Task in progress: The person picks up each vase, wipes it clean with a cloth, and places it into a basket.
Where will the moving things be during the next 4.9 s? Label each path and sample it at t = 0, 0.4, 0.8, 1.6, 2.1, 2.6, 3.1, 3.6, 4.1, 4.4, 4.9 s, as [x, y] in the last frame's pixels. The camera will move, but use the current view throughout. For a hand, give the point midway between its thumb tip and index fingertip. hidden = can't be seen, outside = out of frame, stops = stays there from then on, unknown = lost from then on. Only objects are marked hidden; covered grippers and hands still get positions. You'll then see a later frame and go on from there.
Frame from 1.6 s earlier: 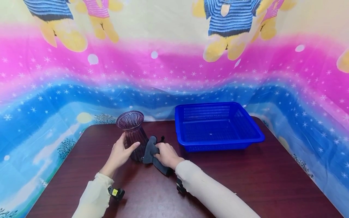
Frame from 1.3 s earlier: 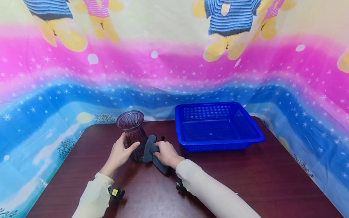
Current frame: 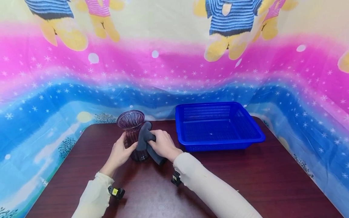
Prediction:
dark gray cloth: [148, 143] [147, 141] [147, 142] [151, 149] [153, 153] [154, 156] [155, 156] [155, 156] [153, 153] [151, 149] [149, 146]
right hand: [148, 138] [147, 136] [148, 137] [152, 145] [153, 150] [156, 155] [156, 155] [155, 154] [153, 148] [151, 145] [150, 141]

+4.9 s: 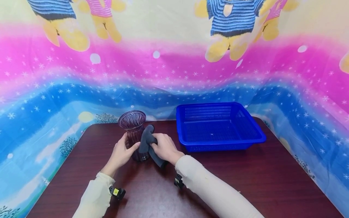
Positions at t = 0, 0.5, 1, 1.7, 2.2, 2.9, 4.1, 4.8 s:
dark gray cloth: [150, 146] [148, 143] [148, 142] [149, 144] [151, 147] [154, 154] [156, 157] [156, 157]
right hand: [151, 141] [149, 140] [149, 139] [150, 140] [151, 144] [154, 151] [157, 157] [156, 156]

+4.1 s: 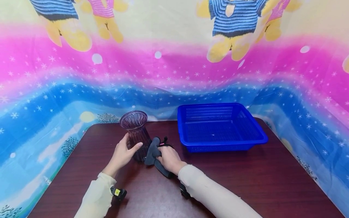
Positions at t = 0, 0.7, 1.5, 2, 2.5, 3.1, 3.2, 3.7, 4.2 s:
dark gray cloth: [157, 157] [158, 157] [158, 157] [160, 158] [161, 159] [165, 161] [166, 162] [170, 164] [174, 167]
right hand: [158, 157] [158, 157] [158, 155] [160, 156] [161, 157] [164, 161] [165, 161] [168, 163] [174, 166]

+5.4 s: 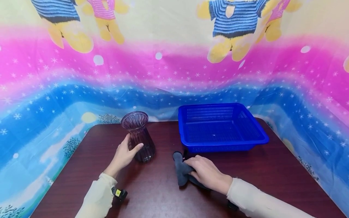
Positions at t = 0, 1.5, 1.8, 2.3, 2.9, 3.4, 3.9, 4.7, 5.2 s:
dark gray cloth: [188, 171] [205, 173] [206, 173] [206, 174] [208, 175] [211, 175] stops
right hand: [188, 169] [203, 172] [203, 173] [203, 175] [201, 175] [202, 170] [208, 165] [217, 149] [220, 143]

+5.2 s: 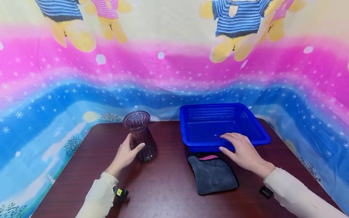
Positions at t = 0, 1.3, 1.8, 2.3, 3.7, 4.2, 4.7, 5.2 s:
purple glass vase: [142, 136] [142, 136] [142, 136] [142, 137] [145, 128] [149, 121] [153, 118] [158, 113]

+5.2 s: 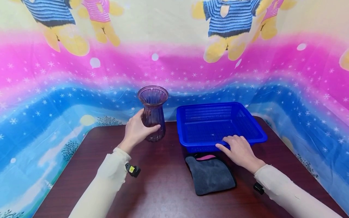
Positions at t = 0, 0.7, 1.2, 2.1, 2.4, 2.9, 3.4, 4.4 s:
purple glass vase: [153, 114] [167, 109] [178, 107] [197, 104] [202, 104] [211, 109] [215, 113] [218, 121]
left hand: [155, 118] [167, 111] [177, 109] [195, 108] [200, 110] [205, 115] [209, 119] [211, 126]

